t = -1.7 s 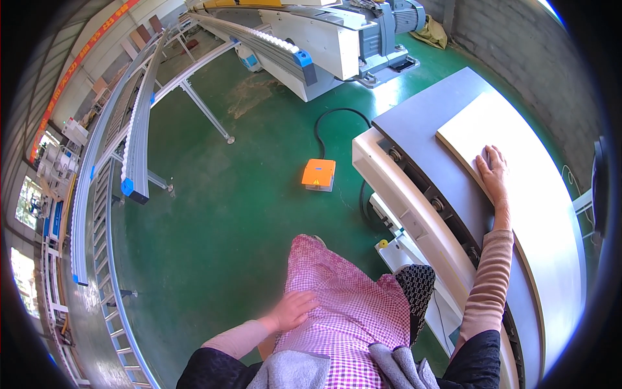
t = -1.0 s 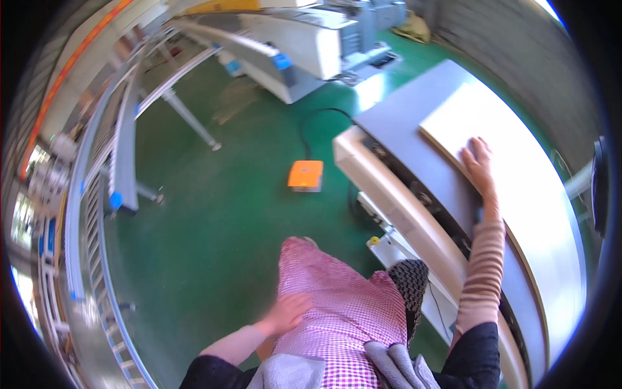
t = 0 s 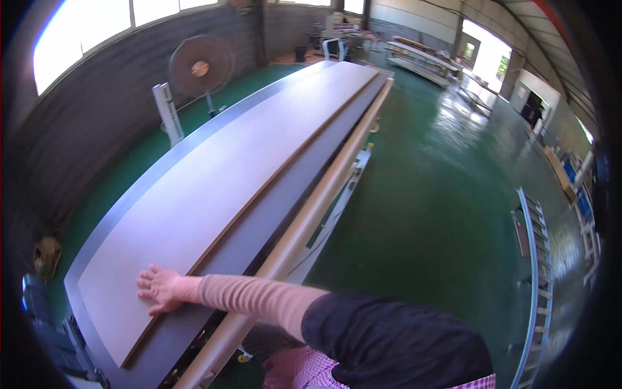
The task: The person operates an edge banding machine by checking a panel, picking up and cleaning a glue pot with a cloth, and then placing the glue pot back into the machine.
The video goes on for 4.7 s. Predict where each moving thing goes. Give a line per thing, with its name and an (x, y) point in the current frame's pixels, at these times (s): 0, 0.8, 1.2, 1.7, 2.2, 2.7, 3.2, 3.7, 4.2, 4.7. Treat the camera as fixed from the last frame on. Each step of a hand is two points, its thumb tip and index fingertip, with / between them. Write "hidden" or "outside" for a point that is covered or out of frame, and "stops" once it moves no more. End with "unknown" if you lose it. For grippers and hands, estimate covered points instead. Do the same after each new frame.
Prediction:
left hand: (286, 383)/(273, 368) (290, 363)/(289, 343) (285, 369)/(284, 348) outside outside stops
right hand: (151, 314)/(139, 292) (156, 312)/(141, 295) (160, 314)/(144, 289) (159, 314)/(141, 287) (160, 309)/(143, 283) (153, 305)/(143, 285) (152, 297)/(147, 283) stops

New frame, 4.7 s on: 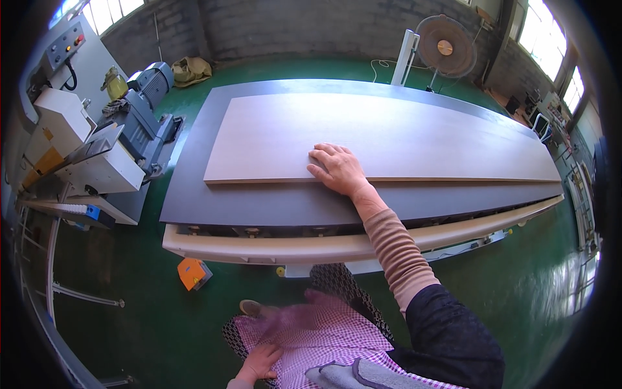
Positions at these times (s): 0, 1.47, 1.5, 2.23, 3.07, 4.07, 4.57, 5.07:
right hand: (309, 166)/(313, 152) (309, 167)/(313, 152) (309, 166)/(313, 152) (309, 167)/(314, 152) (308, 167)/(313, 152) (314, 167)/(316, 148) (276, 143)/(294, 139) (223, 150)/(229, 129)

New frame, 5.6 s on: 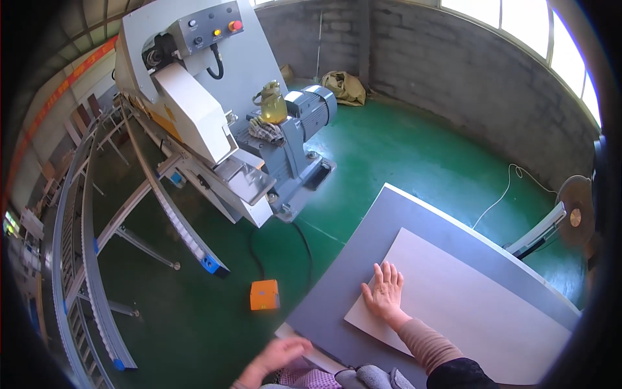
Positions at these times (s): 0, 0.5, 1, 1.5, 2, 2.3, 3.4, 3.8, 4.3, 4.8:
yellow-green bottle with lid and carry handle: (272, 103) (272, 103) (267, 106) (279, 108) (300, 120) (363, 205) (428, 308) stops
grey work glove: (265, 128) (265, 128) (265, 128) (265, 128) (265, 128) (265, 128) (265, 128) (254, 132) (291, 194) (249, 281)
left hand: (302, 348)/(310, 344) (249, 119)/(251, 120) (250, 93)/(255, 99) (275, 74)/(274, 73) (295, 96)/(306, 95) (364, 190)/(386, 183) (331, 159)/(327, 136) (270, 152)/(274, 146) (306, 173)/(301, 174) (257, 293)/(258, 285)
right hand: (365, 287)/(379, 265) (370, 292)/(382, 271) (368, 297)/(381, 276) (369, 296)/(380, 275) (370, 294)/(380, 273) (380, 288)/(389, 274) (347, 295)/(356, 279) (348, 298)/(357, 281) stops

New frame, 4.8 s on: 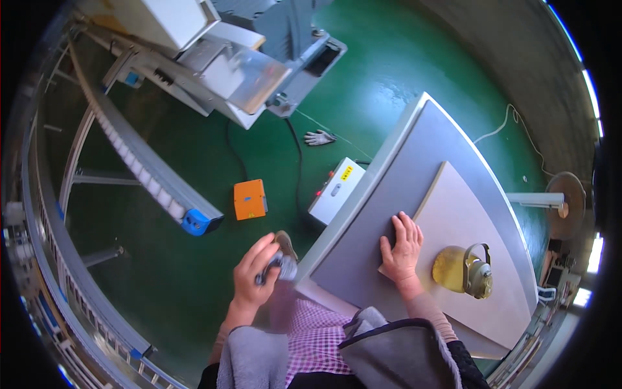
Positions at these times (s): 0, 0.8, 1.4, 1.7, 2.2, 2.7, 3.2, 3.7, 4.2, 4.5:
grey work glove: (279, 267) (203, 231) (204, 232) (204, 227) (207, 223) (209, 204) (212, 214) (207, 226) (202, 220) (194, 216)
left hand: (280, 262)/(276, 244) (211, 192)/(200, 198) (206, 203)/(198, 205) (206, 206)/(200, 205) (202, 213)/(197, 211) (213, 199)/(208, 197) (213, 197)/(208, 194) (209, 194)/(205, 190) (209, 179)/(203, 171) (204, 169)/(203, 162)
right hand: (385, 240)/(397, 217) (382, 240)/(397, 218) (381, 244)/(392, 222) (384, 222)/(390, 213) (385, 183)/(401, 171) (383, 178)/(404, 169) (382, 181)/(403, 171) (384, 178)/(404, 170) (314, 210)/(331, 198) (230, 280)/(234, 276)

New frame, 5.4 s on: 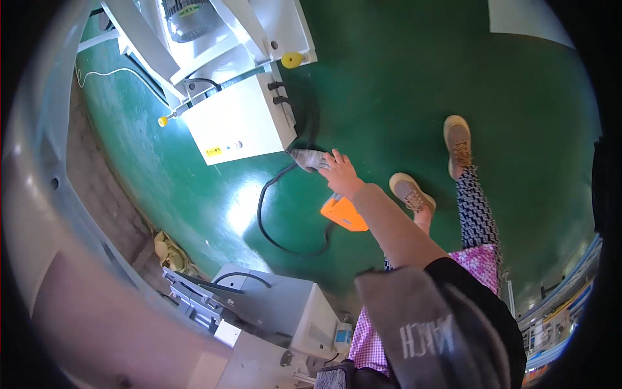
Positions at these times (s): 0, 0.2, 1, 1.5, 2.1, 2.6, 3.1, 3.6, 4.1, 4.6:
grey work glove: hidden hidden hidden outside outside outside outside (57, 236) hidden hidden
grey work glove: (308, 159) (302, 162) hidden hidden hidden hidden hidden hidden (22, 161) hidden
left hand: outside outside outside outside outside/(261, 388) outside outside outside/(228, 305) unknown
right hand: (330, 181)/(320, 169) (322, 173)/(315, 167) (453, 269)/(458, 255) (535, 294)/(557, 242) unknown

